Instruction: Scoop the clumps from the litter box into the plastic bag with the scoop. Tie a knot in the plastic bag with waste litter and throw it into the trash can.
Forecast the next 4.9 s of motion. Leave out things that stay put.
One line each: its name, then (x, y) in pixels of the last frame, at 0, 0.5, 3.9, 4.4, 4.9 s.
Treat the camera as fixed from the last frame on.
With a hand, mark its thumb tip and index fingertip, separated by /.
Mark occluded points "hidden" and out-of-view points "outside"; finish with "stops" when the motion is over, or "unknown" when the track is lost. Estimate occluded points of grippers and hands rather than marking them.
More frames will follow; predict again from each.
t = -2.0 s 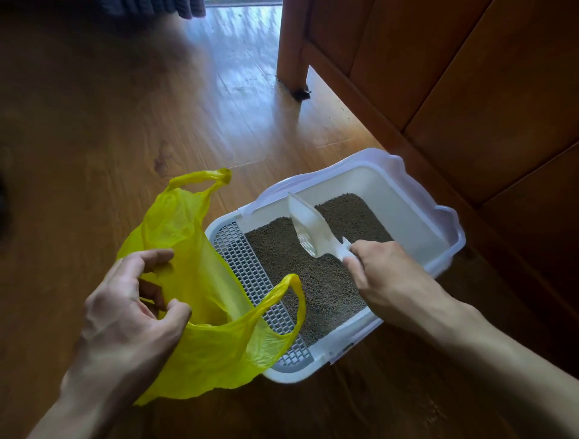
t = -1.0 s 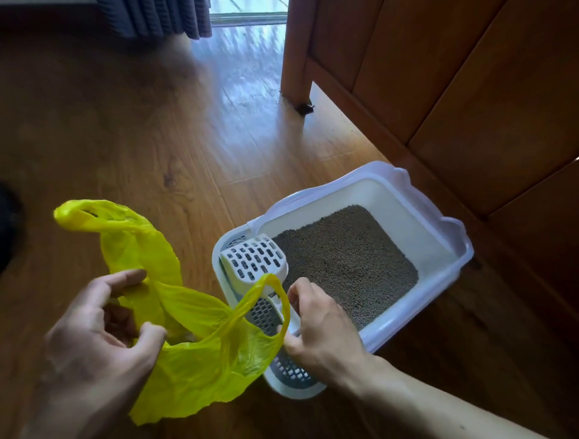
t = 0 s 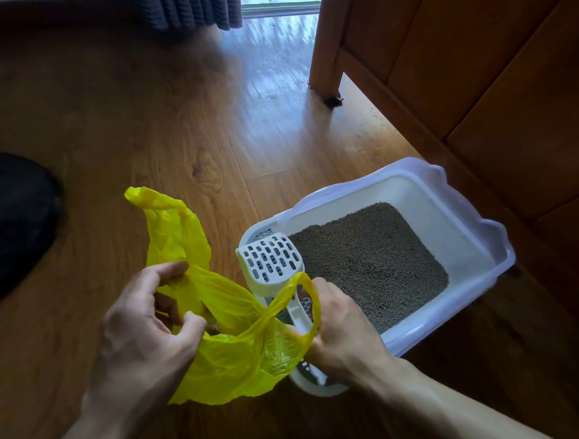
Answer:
yellow plastic bag: (226, 326) (226, 333) hidden outside outside
left hand: (197, 317)/(196, 266) (204, 307)/(200, 282) unknown
right hand: (282, 325)/(303, 303) (279, 328)/(277, 308) unknown

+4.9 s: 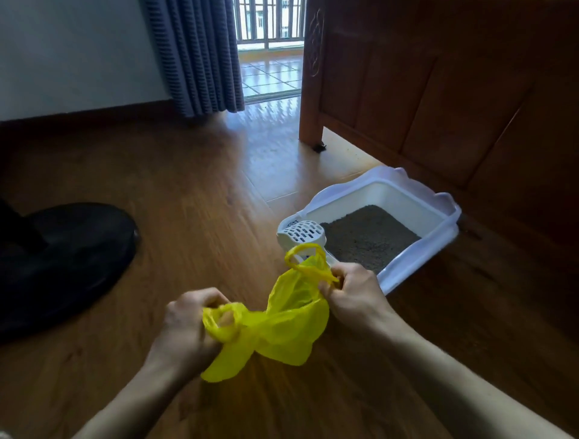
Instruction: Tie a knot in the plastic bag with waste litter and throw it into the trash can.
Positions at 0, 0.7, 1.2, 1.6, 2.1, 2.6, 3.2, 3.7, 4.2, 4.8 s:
yellow plastic bag: (280, 321) (251, 325) (261, 333) (268, 325) (263, 345) (267, 347) (263, 371) (267, 377) (258, 395) (261, 412)
left hand: (245, 312)/(235, 313) (215, 302)/(205, 295) (217, 407)/(223, 296) (246, 351)/(247, 313) (215, 297)/(226, 299) (211, 291)/(211, 321) (219, 300)/(219, 315) (226, 342)/(210, 322) (190, 298)/(198, 328) (273, 341)/(276, 354)
right hand: (318, 281)/(326, 292) (319, 270)/(327, 282) (305, 329)/(313, 269) (287, 334)/(297, 290) (305, 300)/(293, 288) (312, 284)/(312, 299) (291, 301)/(294, 315) (311, 330)/(312, 312) (298, 305)/(306, 329) (247, 344)/(233, 318)

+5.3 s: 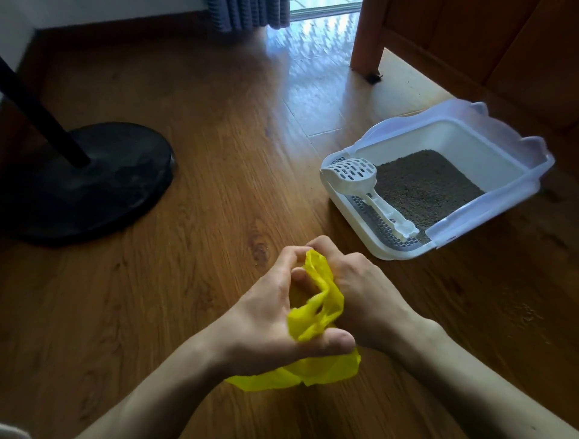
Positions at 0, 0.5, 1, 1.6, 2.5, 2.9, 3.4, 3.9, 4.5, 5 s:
yellow plastic bag: (312, 330) (316, 333) (297, 298) (295, 301) (304, 319) (306, 309) (303, 296) (306, 270) (315, 279) (309, 283)
left hand: (339, 332)/(329, 257) (316, 264)/(330, 272) (303, 250)/(315, 260) (298, 254)/(313, 269) (302, 285)/(315, 290) (293, 279)/(301, 276) (258, 256)/(257, 275) (235, 250)/(252, 233) (197, 260)/(199, 257) (241, 274)/(215, 253)
right hand: (295, 292)/(299, 264) (300, 318)/(290, 263) (319, 270)/(329, 258) (307, 291)/(304, 288) (313, 269)/(302, 279) (319, 268)/(322, 278) (354, 240)/(357, 253) (358, 245)/(343, 219) (410, 246)/(397, 234) (377, 267)/(395, 238)

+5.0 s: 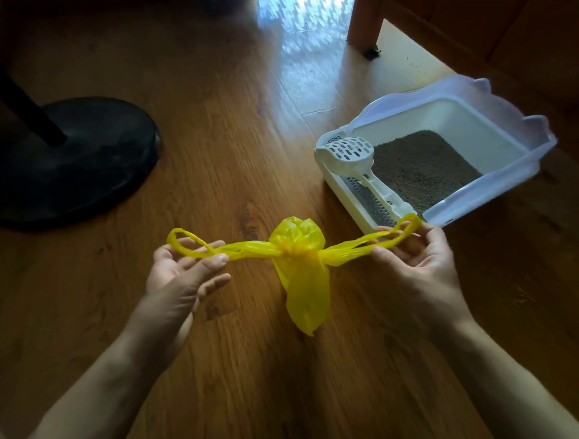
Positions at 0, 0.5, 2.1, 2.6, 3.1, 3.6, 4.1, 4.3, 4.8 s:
yellow plastic bag: (302, 267) (303, 263) (285, 293) (303, 337) (280, 346) (291, 320) (290, 315) (295, 321) (314, 318)
left hand: (231, 257)/(203, 236) (277, 242)/(285, 235) (271, 240)/(275, 248) unknown
right hand: (374, 250)/(393, 220) (324, 244)/(320, 237) (312, 264)/(308, 280) (293, 286)/(284, 278) (280, 278)/(275, 274) (291, 267)/(302, 259) (310, 276)/(306, 271) (301, 286)/(298, 269) (322, 278)/(325, 292)

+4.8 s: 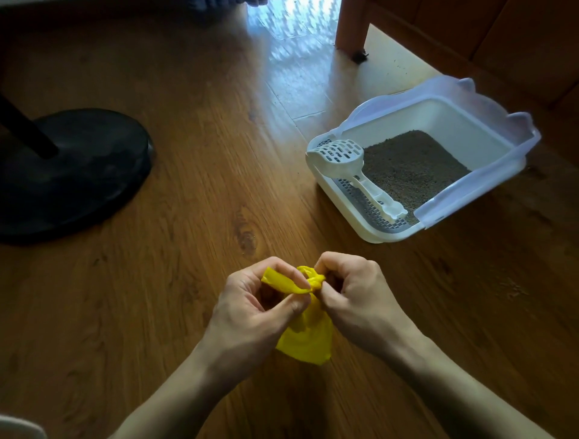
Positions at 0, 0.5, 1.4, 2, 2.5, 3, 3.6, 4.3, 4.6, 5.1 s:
yellow plastic bag: (306, 321) (302, 315) (305, 292) (307, 277) (297, 265) (294, 277) (291, 281) (290, 297) (286, 319) (305, 330)
left hand: (315, 292)/(313, 288) (295, 282)/(304, 284) unknown
right hand: (314, 281)/(317, 295) (313, 262)/(316, 273) unknown

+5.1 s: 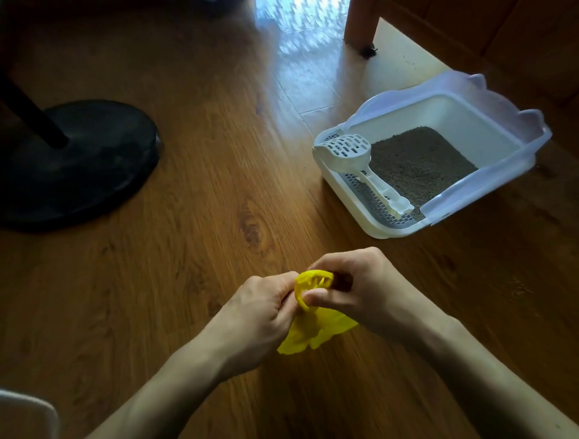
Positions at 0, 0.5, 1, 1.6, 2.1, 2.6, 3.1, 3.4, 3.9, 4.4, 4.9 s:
yellow plastic bag: (312, 319) (329, 320) (307, 326) (317, 333) (310, 331) (307, 318) (305, 318) (307, 316) (303, 317) (312, 307) (312, 312)
left hand: (307, 288)/(314, 305) (341, 354)/(313, 333) (311, 293)/(309, 312) (323, 307)/(318, 330) (301, 280)/(298, 322) (288, 269)/(303, 288) (307, 281)/(312, 290) (311, 289)/(313, 286) (300, 294)/(301, 296) (314, 295)/(318, 298) (314, 297)/(315, 292)
right hand: (301, 295)/(304, 281) (300, 307)/(314, 301) (304, 274)/(298, 302) (309, 305)/(308, 305) (301, 294)/(320, 302) (313, 271)/(300, 274) (304, 286)/(314, 287) (312, 293)/(322, 297) (306, 301)/(316, 295) (314, 285)/(327, 285) (316, 278)/(329, 280)

